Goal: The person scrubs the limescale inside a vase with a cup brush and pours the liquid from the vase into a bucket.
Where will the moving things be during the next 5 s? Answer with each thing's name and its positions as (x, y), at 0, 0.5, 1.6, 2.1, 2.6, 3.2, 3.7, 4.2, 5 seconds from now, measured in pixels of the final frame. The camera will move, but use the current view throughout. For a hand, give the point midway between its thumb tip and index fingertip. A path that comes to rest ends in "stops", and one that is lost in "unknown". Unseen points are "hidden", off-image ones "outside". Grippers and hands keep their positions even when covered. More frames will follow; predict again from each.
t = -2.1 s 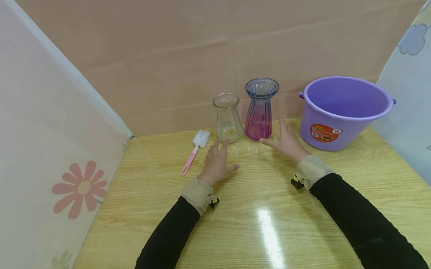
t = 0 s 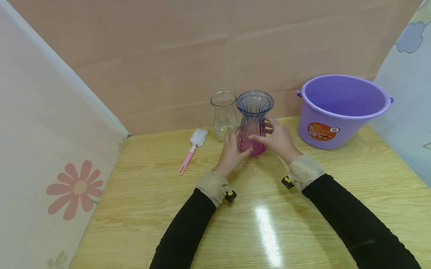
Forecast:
blue and pink ribbed glass vase: (253, 125) (247, 133) (244, 144) stops
left hand: (249, 138) (248, 140) (246, 153) (245, 155) (247, 155) (235, 156) (207, 149) (192, 153) (191, 158)
right hand: (259, 125) (253, 135) (244, 144) stops

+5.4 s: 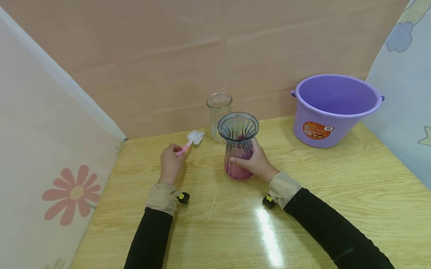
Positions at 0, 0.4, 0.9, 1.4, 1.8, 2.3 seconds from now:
cup brush with pink handle and white head: (187, 146) (187, 141) (180, 148) (178, 141) (178, 127) (182, 116)
left hand: (185, 152) (183, 141) (173, 131) (164, 127) (157, 121) (160, 115)

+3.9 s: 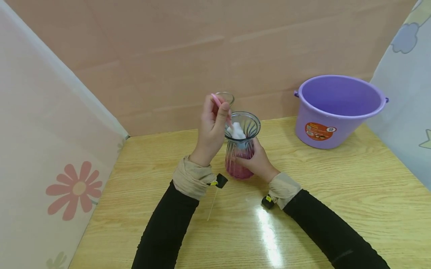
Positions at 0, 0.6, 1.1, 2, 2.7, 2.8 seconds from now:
cup brush with pink handle and white head: (229, 121) (235, 130) (238, 133) (239, 141) stops
left hand: (230, 105) (241, 114) (248, 111) (249, 120) (251, 125) (250, 126)

